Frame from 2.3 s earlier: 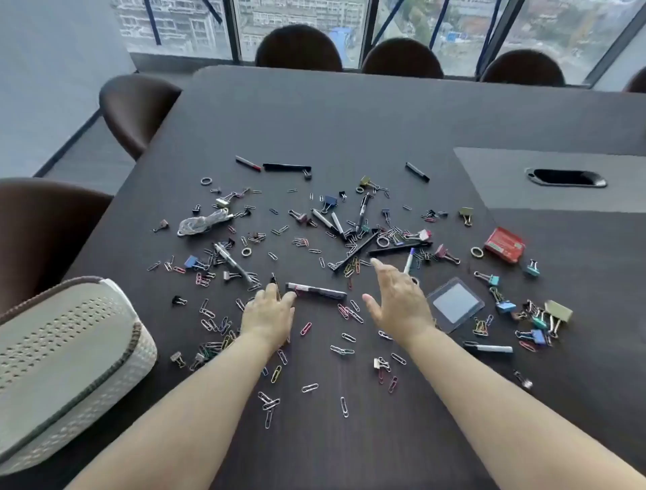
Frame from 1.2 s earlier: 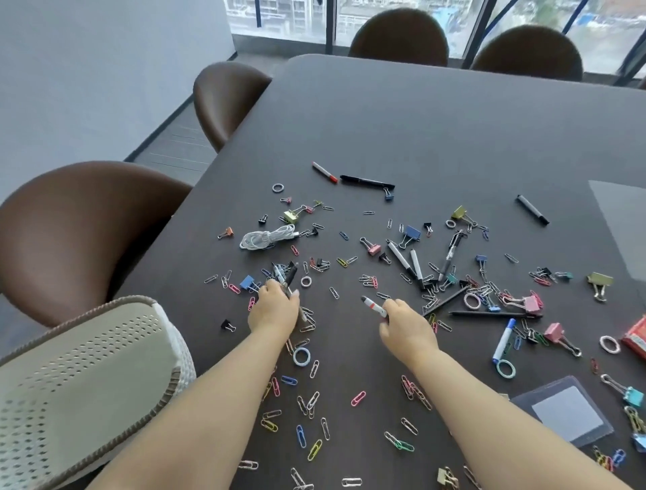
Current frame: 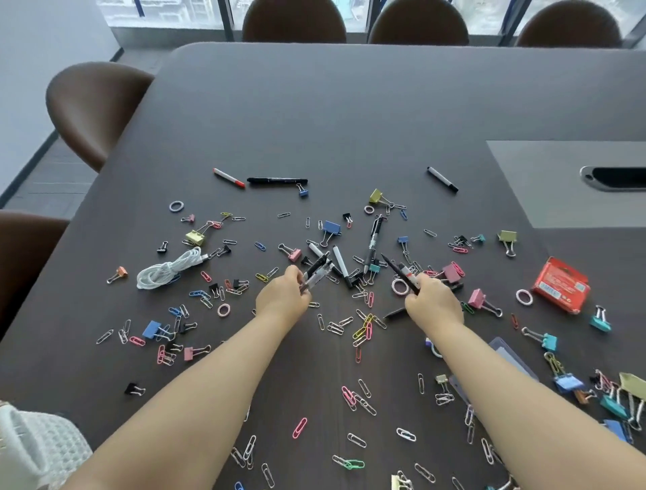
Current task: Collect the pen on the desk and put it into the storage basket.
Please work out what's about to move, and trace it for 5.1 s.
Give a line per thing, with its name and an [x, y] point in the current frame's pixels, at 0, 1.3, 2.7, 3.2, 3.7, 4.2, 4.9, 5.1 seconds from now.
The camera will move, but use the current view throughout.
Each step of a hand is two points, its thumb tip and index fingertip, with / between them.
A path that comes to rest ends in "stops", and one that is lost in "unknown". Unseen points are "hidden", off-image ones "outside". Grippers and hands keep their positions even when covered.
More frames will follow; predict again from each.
black click pen: [316, 266] [336, 222] hidden hidden hidden hidden hidden hidden
clear gel pen: [318, 276] [336, 237] [283, 175] [269, 187] [247, 174] [275, 198] hidden hidden
slim black pen: [401, 275] [402, 248] [340, 216] [345, 215] [344, 217] [344, 215] [417, 183] [411, 183]
slim black pen: [424, 301] [408, 240] hidden hidden hidden hidden hidden hidden
black capped pen: [277, 181] [277, 181] [277, 181] [277, 186] [252, 170] [285, 195] hidden hidden
marker with red cap: [229, 178] [229, 178] [229, 178] [229, 178] [232, 171] [272, 198] [354, 193] hidden
left hand: [303, 285]/[296, 278] [349, 250]/[327, 249] [273, 186]/[274, 170] [262, 196]/[255, 191] [254, 182]/[240, 180] [280, 207]/[268, 209] [353, 200]/[349, 202] [352, 202]/[349, 204]
right hand: [417, 294]/[415, 293] [406, 256]/[416, 270] [349, 225]/[356, 218] [348, 222]/[355, 218] [348, 221]/[354, 217] [347, 221]/[355, 218] [440, 193]/[433, 186] [437, 193]/[428, 188]

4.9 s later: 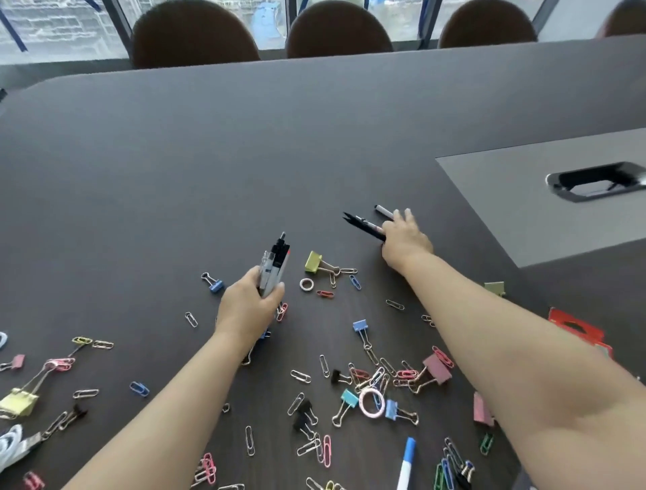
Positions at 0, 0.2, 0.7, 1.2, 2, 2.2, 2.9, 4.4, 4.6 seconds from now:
slim black pen: [365, 226] [358, 230] [357, 282] outside outside outside outside hidden hidden
short grey marker with black cap: [390, 215] [384, 229] [365, 270] hidden hidden hidden hidden hidden hidden
left hand: [279, 281]/[274, 283] [278, 284]/[275, 285] [274, 320]/[279, 317] outside/[377, 475] outside outside unknown
right hand: [396, 240]/[385, 229] [393, 242]/[380, 235] [389, 296]/[372, 272] outside outside outside outside unknown

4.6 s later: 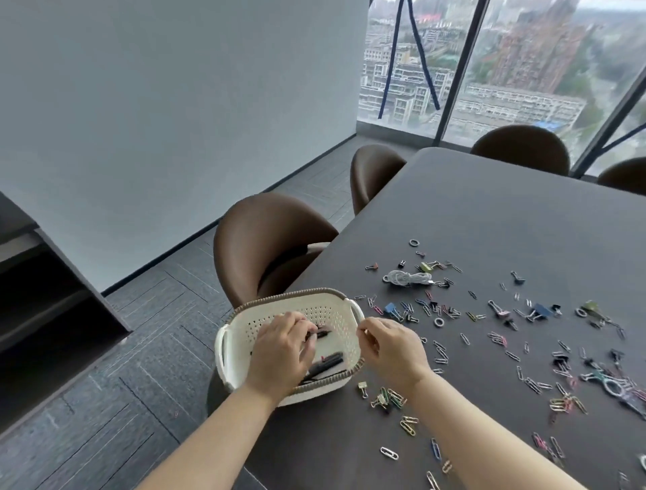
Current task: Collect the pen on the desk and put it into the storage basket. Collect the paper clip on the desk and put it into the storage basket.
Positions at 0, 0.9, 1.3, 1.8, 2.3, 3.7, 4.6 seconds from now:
handful of coloured paper clips: hidden [458, 434] [466, 448] [469, 442] [486, 431] [478, 405] [293, 341]
handful of coloured paper clips: hidden [531, 489] [531, 489] [531, 489] [547, 464] [539, 429] [371, 337]
left hand: [312, 335]/[313, 333] [475, 489]/[463, 423] outside/[468, 415] outside/[486, 439] [516, 446]/[490, 381] [499, 407]/[472, 406] [312, 336]/[306, 336]
right hand: [360, 334]/[362, 340] outside/[542, 488] outside/[531, 489] outside [540, 467]/[587, 436] [546, 420]/[561, 445] [358, 325]/[369, 343]

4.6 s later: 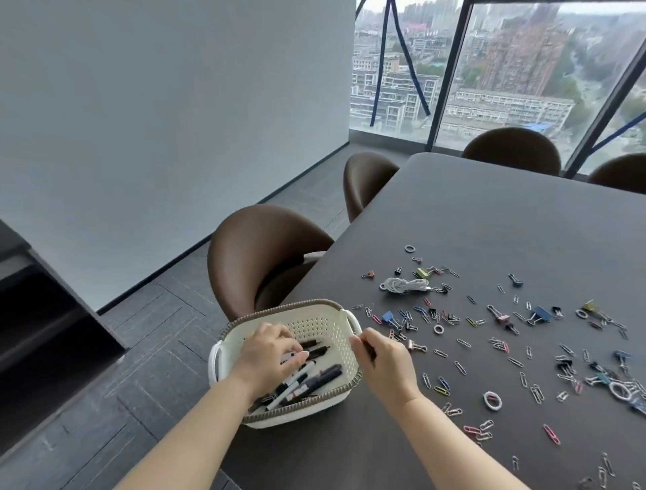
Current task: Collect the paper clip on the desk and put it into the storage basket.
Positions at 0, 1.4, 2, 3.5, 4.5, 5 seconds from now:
handful of paper clips with a ring: hidden [449, 421] [449, 421] [477, 446] [496, 397] [493, 396]
handful of clips with teal binder clip: hidden hidden [620, 388] [620, 388] [596, 397] [587, 399]
left hand: [306, 350]/[301, 349] [398, 446]/[386, 405] [487, 469]/[459, 414] [553, 485]/[518, 406] [559, 403]/[538, 351] [545, 385]/[521, 380]
right hand: [352, 337]/[365, 355] [459, 424]/[466, 395] outside/[561, 460] outside/[624, 468] [577, 391]/[593, 368] [585, 391]/[593, 390]

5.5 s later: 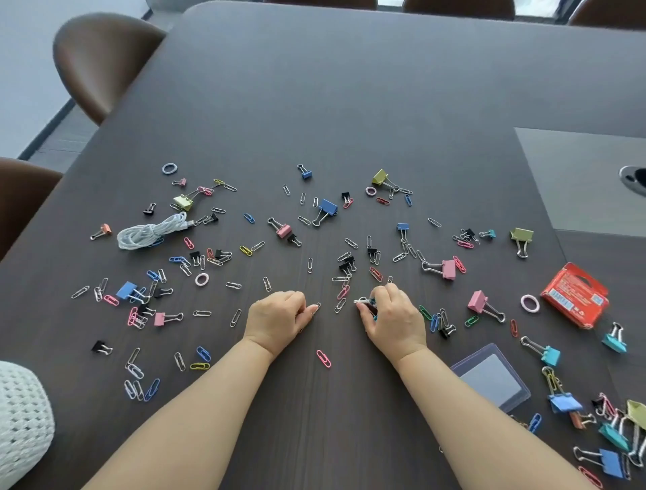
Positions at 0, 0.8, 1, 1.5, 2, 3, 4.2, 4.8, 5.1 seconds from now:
handful of paper clips with a ring: [301, 310] outside outside hidden hidden hidden hidden hidden hidden
handful of clips with teal binder clip: [369, 304] [113, 346] outside outside outside stops
handful of clips with blue binder clip: [128, 292] [128, 292] [128, 292] [128, 292] [128, 292] [128, 292] [205, 293] [211, 300] [202, 310]
handful of mixed clips: hidden hidden hidden hidden hidden [257, 333] [255, 280] [250, 283] [252, 287]
left hand: [314, 303]/[296, 315] outside outside outside outside [172, 391]/[137, 344] [213, 344]/[195, 288] [216, 301]/[211, 284] [217, 305]/[196, 308]
right hand: [361, 301]/[376, 307] [18, 381]/[58, 389] outside outside outside [236, 368]/[269, 308] [245, 319]/[256, 271] [238, 283]/[248, 272] [245, 285]/[262, 286]

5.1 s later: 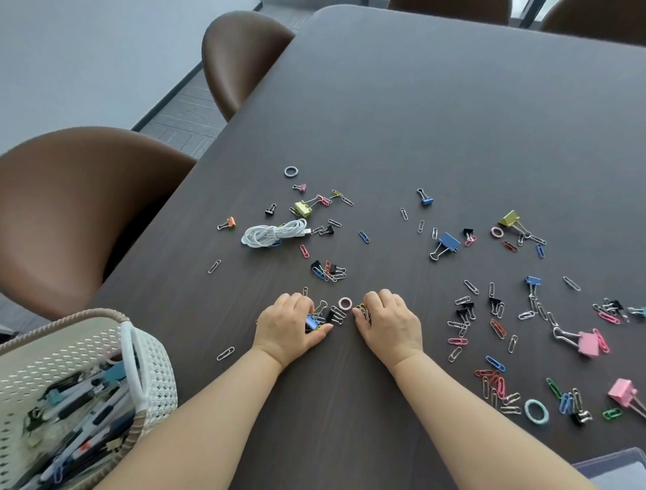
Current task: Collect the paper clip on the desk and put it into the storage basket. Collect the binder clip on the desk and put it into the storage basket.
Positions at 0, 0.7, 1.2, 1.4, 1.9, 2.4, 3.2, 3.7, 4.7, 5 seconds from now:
coiled white cable: [275, 233] [275, 233] [275, 233] [275, 233] [275, 233] [275, 233] [275, 233] [278, 276] [619, 469] [606, 432]
clear plastic card holder: [613, 473] [613, 473] [613, 473] [613, 473] [613, 473] [613, 473] [613, 473] [613, 473] [607, 488] [592, 459]
handful of clips with blue binder clip: [312, 323] [259, 413] outside outside outside hidden hidden hidden hidden hidden
handful of mixed clips: [363, 311] [371, 381] [127, 393] [35, 413] [2, 445] hidden hidden hidden hidden hidden
left hand: [330, 323]/[306, 319] [280, 403]/[256, 416] [35, 418]/[28, 418] [17, 443]/[30, 420] outside [93, 441]/[115, 425] [289, 276]/[288, 235] [280, 288]/[297, 255] outside/[592, 459] outside/[579, 426]
right hand: [359, 308]/[373, 313] [359, 377]/[366, 388] [98, 393]/[107, 395] outside/[16, 413] outside/[30, 392] [267, 392]/[268, 381] [386, 372]/[412, 329] [394, 386]/[411, 336] outside outside

